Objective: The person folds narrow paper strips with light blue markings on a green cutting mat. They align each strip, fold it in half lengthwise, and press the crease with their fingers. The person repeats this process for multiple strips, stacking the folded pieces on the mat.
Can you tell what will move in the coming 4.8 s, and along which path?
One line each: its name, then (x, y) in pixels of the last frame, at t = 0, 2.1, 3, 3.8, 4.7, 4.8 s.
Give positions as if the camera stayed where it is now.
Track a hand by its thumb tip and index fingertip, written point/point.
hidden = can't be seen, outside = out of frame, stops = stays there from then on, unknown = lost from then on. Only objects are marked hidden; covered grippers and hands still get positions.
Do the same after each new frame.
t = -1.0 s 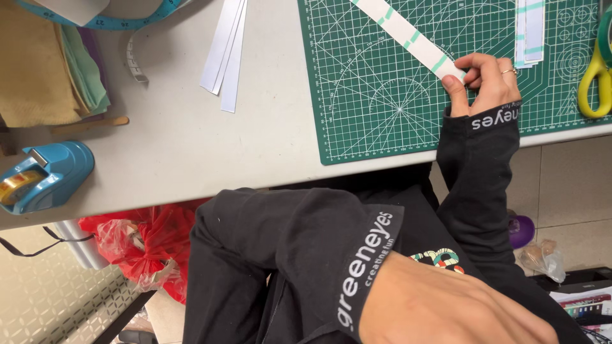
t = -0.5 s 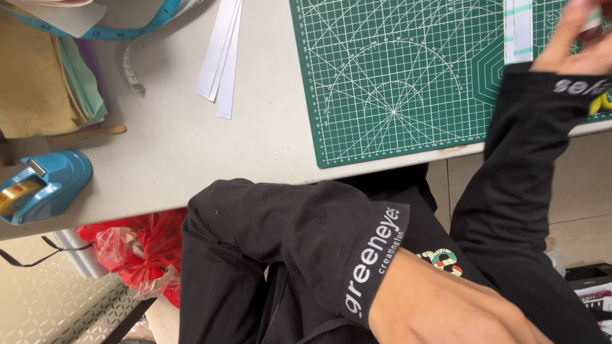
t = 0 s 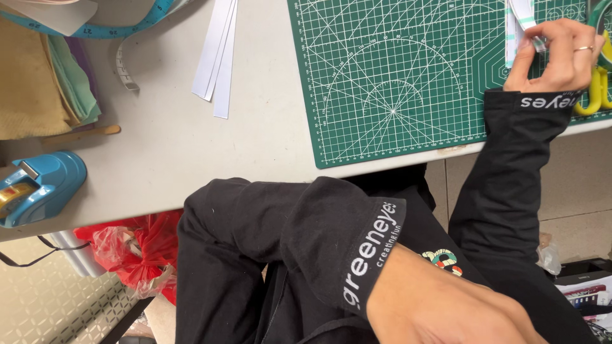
white paper strip with light blue markings: hidden outside (382, 84) (374, 77) (380, 73) (380, 73)
left hand: outside (319, 22)/outside (321, 45)/(347, 26) (392, 130)/(377, 46) (391, 138)/(375, 48) (391, 139)/(376, 47)

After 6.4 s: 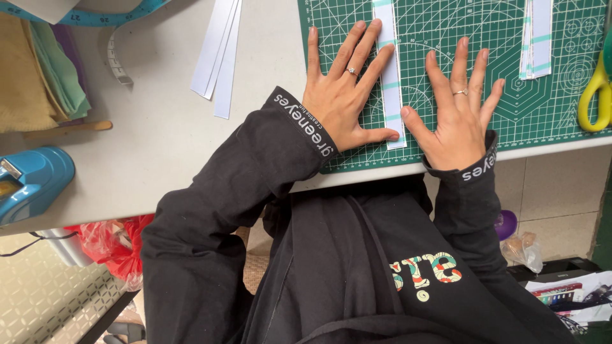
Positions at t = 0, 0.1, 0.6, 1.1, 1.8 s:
right hand: (401, 111)/(429, 57) (401, 111)/(428, 57) (402, 108)/(427, 61) (402, 87)/(408, 84) (409, 86)/(419, 73)

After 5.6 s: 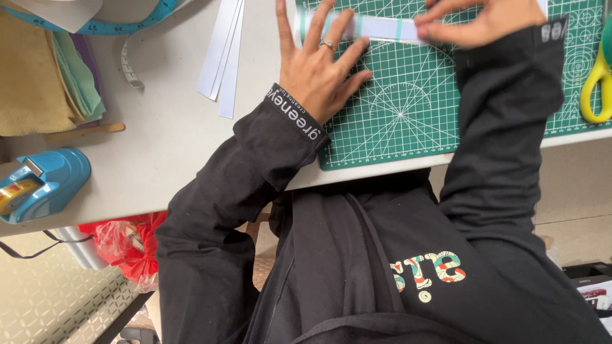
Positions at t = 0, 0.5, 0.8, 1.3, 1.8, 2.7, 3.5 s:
white paper strip with light blue markings: (368, 27) (390, 50) (392, 53) (395, 54) (396, 53) (400, 53) (399, 57)
left hand: (369, 73)/(363, 42) (384, 94)/(381, 33) (393, 113)/(393, 50) (395, 111)/(395, 48) (396, 115)/(395, 50) (402, 106)/(396, 32) (401, 117)/(398, 45)
right hand: (417, 42)/(417, 23) (414, 105)/(415, 94) (410, 113)/(424, 103) (411, 106)/(443, 104) (413, 103)/(444, 107) (420, 69)/(449, 68) (413, 33)/(442, 22)

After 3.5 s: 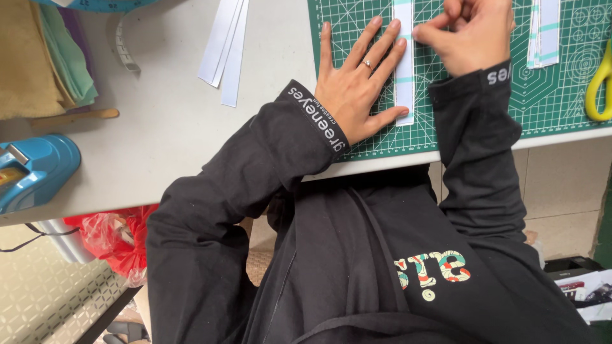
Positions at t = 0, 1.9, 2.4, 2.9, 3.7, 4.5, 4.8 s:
white paper strip with light blue markings: (404, 50) (403, 44) (401, 41) (440, 8) (397, 59) (406, 59) (406, 59)
left hand: (403, 111)/(403, 38) (404, 111)/(402, 37) (402, 109)/(400, 38) (376, 60)/outside (397, 106)/(397, 46) (404, 122)/(407, 44) (403, 128)/(407, 42)

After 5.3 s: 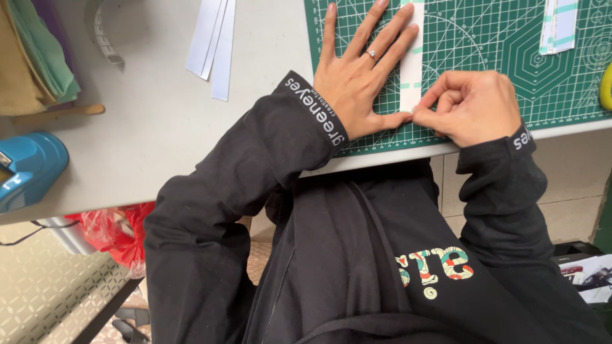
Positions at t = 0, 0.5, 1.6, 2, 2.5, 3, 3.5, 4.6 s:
white paper strip with light blue markings: (412, 44) (414, 43) (408, 38) (397, 46) (402, 49) (413, 51) (414, 49) (415, 43)
left hand: (405, 118)/(413, 23) (409, 118)/(414, 21) (405, 115)/(407, 27) (377, 105)/(399, 66) (395, 100)/(399, 66) (405, 104)/(408, 66) (405, 101)/(410, 63) (407, 96)/(404, 70)
right hand: (420, 111)/(425, 107) (420, 102)/(428, 102) (418, 79)/(419, 66) (406, 95)/(409, 71) (410, 115)/(426, 116) (417, 110)/(426, 111) (418, 111)/(429, 114) (416, 104)/(428, 108)

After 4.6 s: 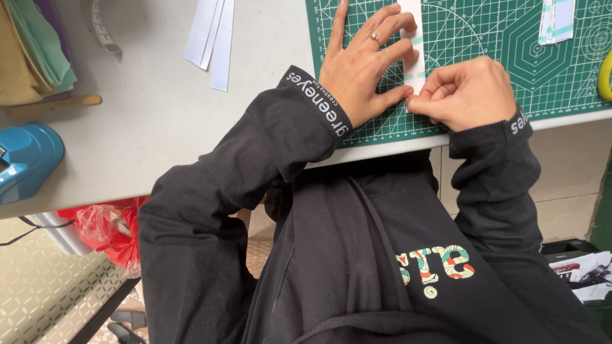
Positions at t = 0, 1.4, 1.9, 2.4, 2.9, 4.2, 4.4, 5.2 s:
white paper strip with light blue markings: (413, 38) (408, 51) stops
left hand: (405, 91)/(403, 65) (401, 108)/(409, 60) (400, 117)/(408, 50) (401, 117)/(410, 50) (402, 117)/(411, 50) (408, 123)/(408, 40) (408, 124)/(409, 39) (408, 126)/(408, 26)
right hand: (415, 100)/(426, 103) (429, 94)/(433, 85) (417, 81)/(427, 77) (414, 83)/(422, 81) (414, 80)/(424, 79) (418, 79)/(427, 75) (417, 80)/(428, 71) (404, 79)/(426, 71)

